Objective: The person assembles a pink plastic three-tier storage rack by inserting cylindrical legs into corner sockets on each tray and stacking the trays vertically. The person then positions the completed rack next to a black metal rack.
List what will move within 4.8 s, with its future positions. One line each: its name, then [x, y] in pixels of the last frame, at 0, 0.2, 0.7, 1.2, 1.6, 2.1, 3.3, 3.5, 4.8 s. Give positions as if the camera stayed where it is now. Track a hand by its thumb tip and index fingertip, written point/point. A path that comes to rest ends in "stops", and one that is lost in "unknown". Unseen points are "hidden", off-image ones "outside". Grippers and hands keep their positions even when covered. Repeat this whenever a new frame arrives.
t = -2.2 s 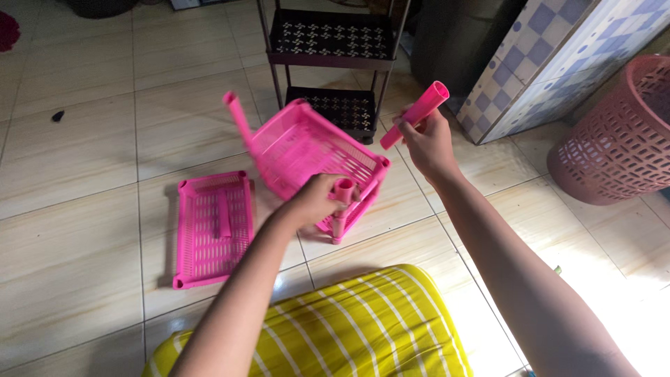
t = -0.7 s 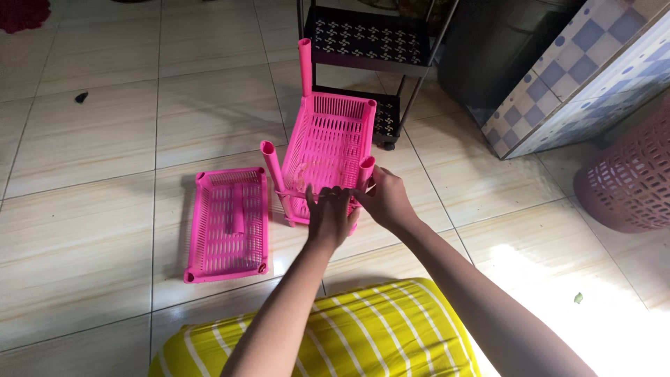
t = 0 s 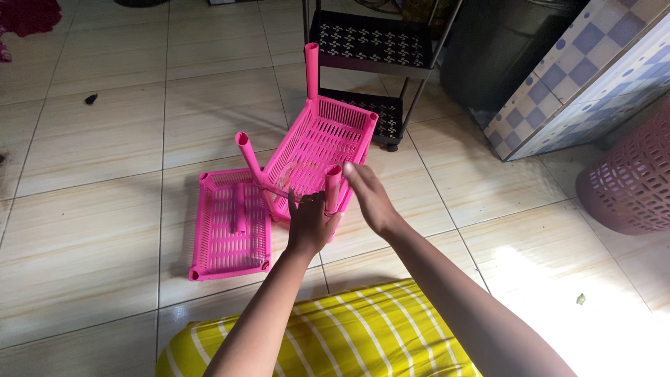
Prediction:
right hand: [345, 166]/[340, 166] [337, 160]/[324, 170] [332, 171]/[335, 178] [337, 171]/[323, 191] [333, 174]/[330, 188] [289, 141]/[316, 129] [290, 121]/[312, 119] [286, 111]/[304, 98] [324, 124]/[326, 134]

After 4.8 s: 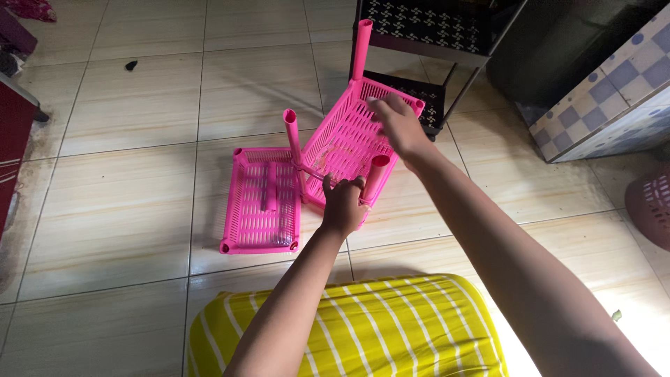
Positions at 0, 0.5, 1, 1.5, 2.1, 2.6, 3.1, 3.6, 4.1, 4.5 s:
pink plastic rack with slotted trays: [354, 145] [357, 145] [358, 144] [358, 144] [358, 144] [358, 144] [377, 148] [369, 142] [363, 144] [359, 138]
pink cylindrical plastic leg: [375, 179] [375, 179] [375, 179] [375, 179] [375, 179] [365, 177] [358, 176] [305, 137] stops
pink cylindrical plastic leg: [272, 186] [272, 186] [272, 186] [269, 187] [252, 170] [350, 100] [472, 117] [470, 123] [448, 133] [439, 125]
left hand: [368, 205]/[364, 191] [361, 210]/[355, 185] [277, 216]/[265, 204] [278, 211]/[262, 211] [273, 192]/[267, 196] [348, 178]/[320, 153] [358, 177]/[363, 160] [382, 161]/[391, 148] [428, 166]/[428, 154] [421, 154]/[424, 151]
right hand: [372, 101]/[371, 113] [400, 141]/[395, 149] [310, 243]/[307, 224] [302, 245]/[298, 225] [293, 217]/[292, 204] [332, 139]/[339, 131] [495, 106]/[467, 99] [478, 110]/[470, 122] [453, 125]/[450, 128] [441, 127]/[444, 131]

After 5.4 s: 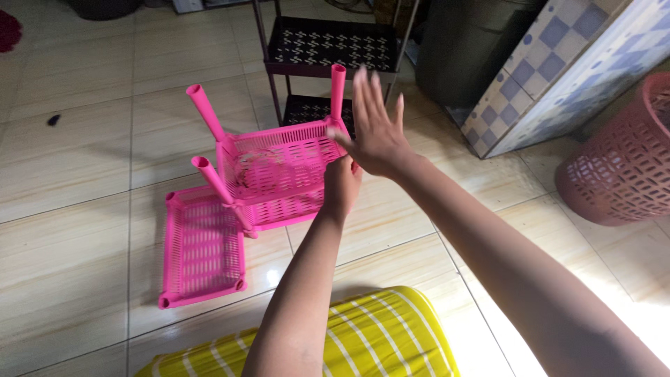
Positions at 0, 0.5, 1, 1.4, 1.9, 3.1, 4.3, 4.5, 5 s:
pink plastic rack with slotted trays: [287, 171] [282, 172] [282, 173] [284, 172] [281, 170] [285, 171] [307, 171] stops
pink cylindrical plastic leg: [355, 165] [359, 150] [357, 149] [359, 149] stops
pink slotted plastic tray: [204, 245] [204, 245] [204, 245] [204, 245] [204, 245] [204, 245] [203, 243] [175, 226] [111, 97]
left hand: [358, 162]/[353, 170] [359, 161]/[355, 164] [356, 161]/[354, 167] [361, 161]/[357, 162] [359, 162]/[356, 162] [356, 163]/[356, 163] [173, 292]/[163, 291] [141, 283]/[134, 283] outside/[10, 166]
right hand: [330, 131]/[360, 75] [339, 112]/[387, 62] [336, 140]/[364, 91] [338, 139]/[365, 89] [342, 127]/[385, 71] [338, 156]/[364, 102] [242, 283]/[248, 268] [217, 272]/[225, 255] [119, 166]/[126, 172]

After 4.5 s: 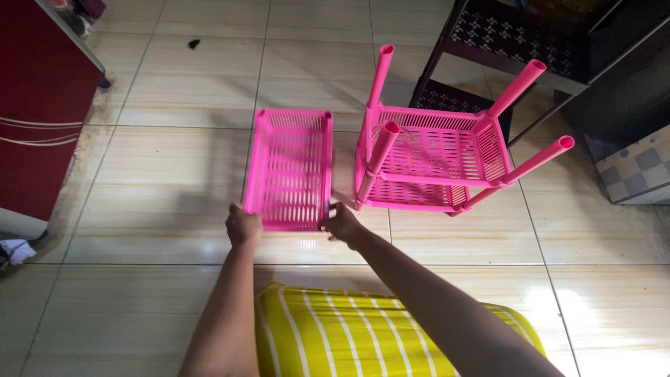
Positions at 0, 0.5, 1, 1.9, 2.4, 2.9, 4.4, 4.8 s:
pink plastic rack with slotted trays: [432, 155] [432, 155] [420, 166] [454, 202] [453, 196] [447, 194] [381, 147] [381, 149]
pink cylindrical plastic leg: [382, 150] [383, 155] [384, 160] [446, 226] [450, 221] [447, 218] [638, 211] [638, 211]
pink cylindrical plastic leg: [538, 160] [538, 160] [538, 160] [538, 160] [538, 160] [538, 160] [512, 168] [533, 174]
pink slotted plastic tray: [290, 171] [317, 34] [594, 76] [572, 121] [555, 127] [539, 133] [473, 85] [469, 89]
left hand: [250, 212]/[243, 210] [214, 85]/[224, 76] [353, 107]/[386, 126] [415, 158]/[442, 182] [433, 159]/[422, 167] [416, 158]/[401, 157] [501, 133]/[499, 122] [476, 148]/[494, 125]
right hand: [318, 225]/[326, 212] [356, 104]/[337, 111] [500, 115]/[475, 121] [471, 161]/[460, 168] [469, 161]/[460, 170] [485, 175]/[459, 186] [495, 139]/[471, 135] [507, 123]/[465, 132]

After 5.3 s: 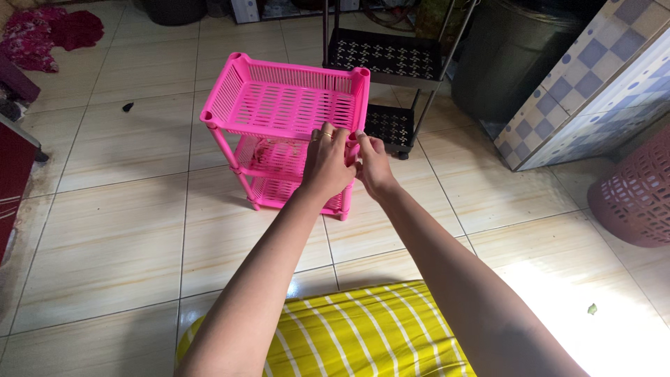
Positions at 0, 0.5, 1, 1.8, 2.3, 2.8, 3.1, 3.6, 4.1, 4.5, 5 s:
pink plastic rack with slotted trays: [293, 163] [310, 169] [301, 181] [295, 184] [287, 183] [305, 179] [293, 178] [292, 179] [294, 182] stops
pink cylindrical plastic leg: [352, 157] [233, 176] [233, 176] [233, 176] [233, 176] hidden hidden hidden hidden hidden hidden
pink slotted plastic tray: [290, 101] [304, 106] [283, 113] [291, 109] [283, 112] [301, 120] [287, 118] [288, 119] [287, 123] [291, 125] [294, 124]
left hand: [352, 165]/[347, 135] [336, 173]/[324, 163] [270, 195]/[280, 157] [307, 176]/[319, 142] [316, 176]/[313, 167] [245, 168]/[244, 132] [327, 170]/[337, 140] [342, 173]/[348, 143] [298, 145]/[265, 115] [207, 145]/[231, 156] [214, 153]/[230, 167]
right hand: [360, 132]/[358, 137] [414, 136]/[406, 145] [367, 129]/[339, 146] [340, 153]/[330, 161] [364, 146]/[350, 157] [399, 142]/[377, 156] [380, 142]/[348, 163] [373, 144]/[356, 150] [369, 150]/[360, 156] [380, 146]/[358, 163] [381, 145]/[369, 164]

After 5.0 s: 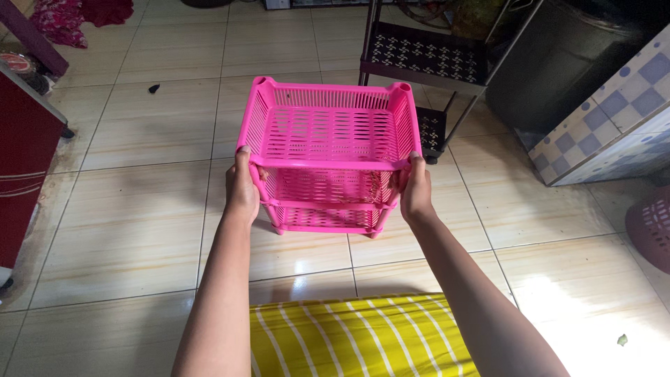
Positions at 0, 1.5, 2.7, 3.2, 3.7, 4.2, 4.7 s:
pink plastic rack with slotted trays: [328, 186] [363, 252] [339, 187] [339, 187] [342, 186] [337, 188] [339, 191]
pink slotted plastic tray: [330, 126] [377, 337] [347, 251] stops
left hand: [244, 150]/[259, 165] [278, 296]/[276, 259] [287, 222]/[292, 229] [285, 222]/[291, 231] [392, 254]/[383, 206] [397, 252]/[392, 196] [360, 229]/[345, 192]
right hand: [418, 153]/[404, 172] [487, 284]/[459, 285] [407, 207]/[399, 222] [405, 209]/[400, 221] [421, 256]/[412, 217] [405, 254]/[397, 218] [402, 218]/[407, 187]

